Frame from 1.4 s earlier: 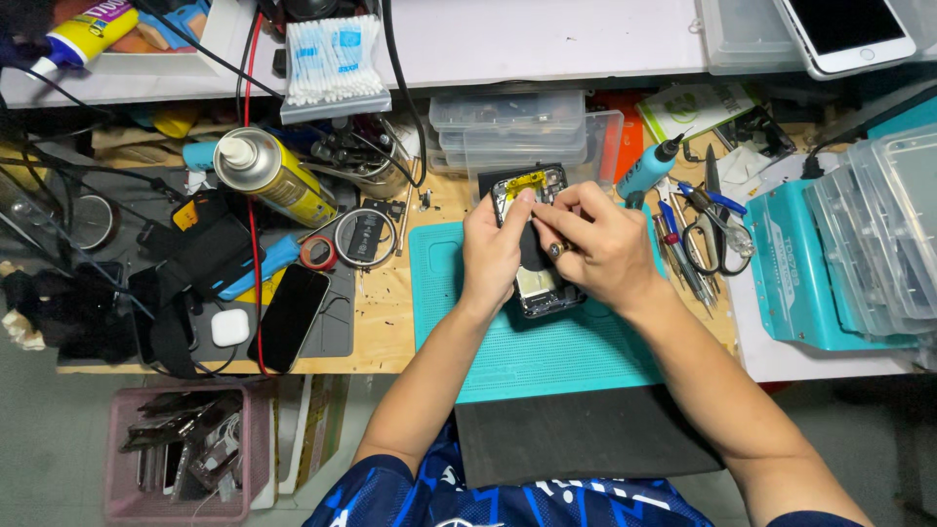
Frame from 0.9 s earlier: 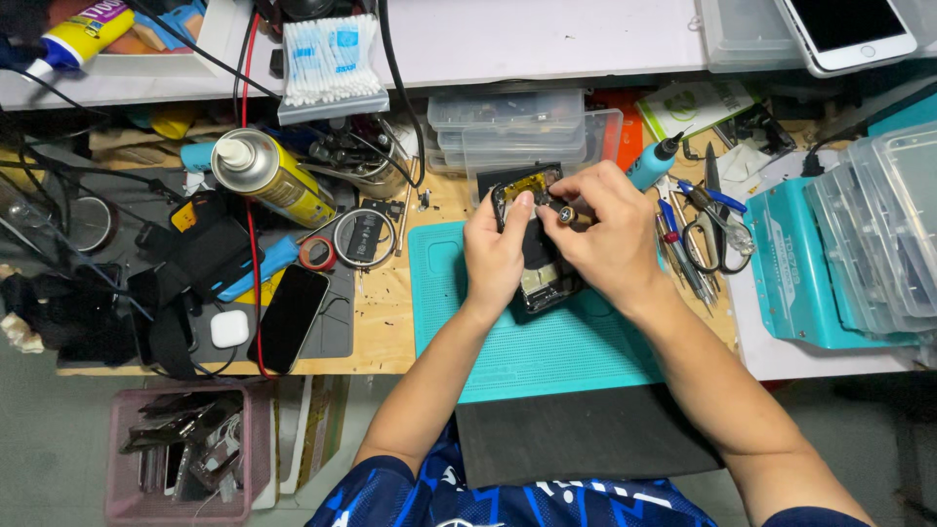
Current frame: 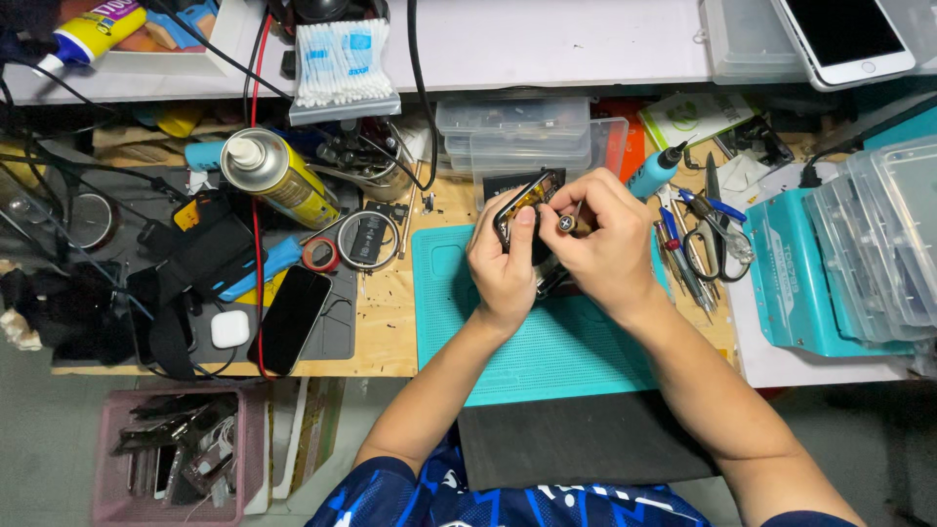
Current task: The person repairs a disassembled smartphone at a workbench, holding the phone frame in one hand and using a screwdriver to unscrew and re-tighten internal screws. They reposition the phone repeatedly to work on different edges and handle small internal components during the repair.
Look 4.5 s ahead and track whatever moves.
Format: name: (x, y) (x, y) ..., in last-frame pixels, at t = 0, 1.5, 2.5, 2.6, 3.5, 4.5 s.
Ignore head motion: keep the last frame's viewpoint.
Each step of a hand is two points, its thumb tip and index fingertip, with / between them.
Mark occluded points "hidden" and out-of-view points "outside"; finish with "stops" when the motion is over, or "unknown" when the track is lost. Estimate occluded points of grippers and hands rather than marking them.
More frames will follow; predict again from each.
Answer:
small bronze precision screwdriver: (571, 225) (597, 200) (600, 208) stops
left hand: (527, 210)/(532, 193) (528, 213)/(530, 201) (535, 219)/(532, 205) (536, 219)/(533, 205) (540, 224)/(535, 211) (547, 230)/(539, 209)
right hand: (542, 208)/(559, 201) (560, 214)/(559, 197) (555, 226)/(558, 204) (554, 222)/(560, 202) stops

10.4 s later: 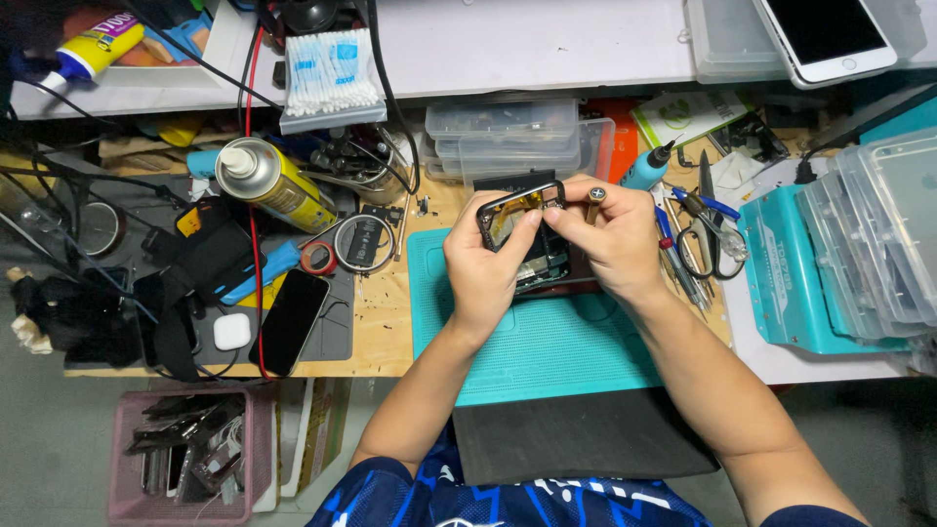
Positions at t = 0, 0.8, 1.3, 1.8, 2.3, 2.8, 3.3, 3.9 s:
disassembled smartphone frame: (529, 239) (526, 242) (523, 253) (525, 257) (519, 265) (532, 236) stops
small bronze precision screwdriver: (594, 208) (588, 201) (574, 241) (576, 247) (593, 223) (610, 200) (606, 201) (602, 196)
left hand: (537, 214)/(526, 203) (531, 210)/(526, 195) (521, 200)/(531, 188) (522, 207)/(536, 191) (524, 215)/(538, 201) (530, 202)/(526, 183) (539, 207)/(527, 190) (539, 204)/(528, 191)
right hand: (551, 215)/(547, 199) (554, 209)/(546, 185) (579, 229)/(546, 198) (580, 226)/(551, 206) (570, 236)/(546, 215) (562, 200)/(561, 188) (555, 207)/(554, 196) (549, 200)/(552, 190)

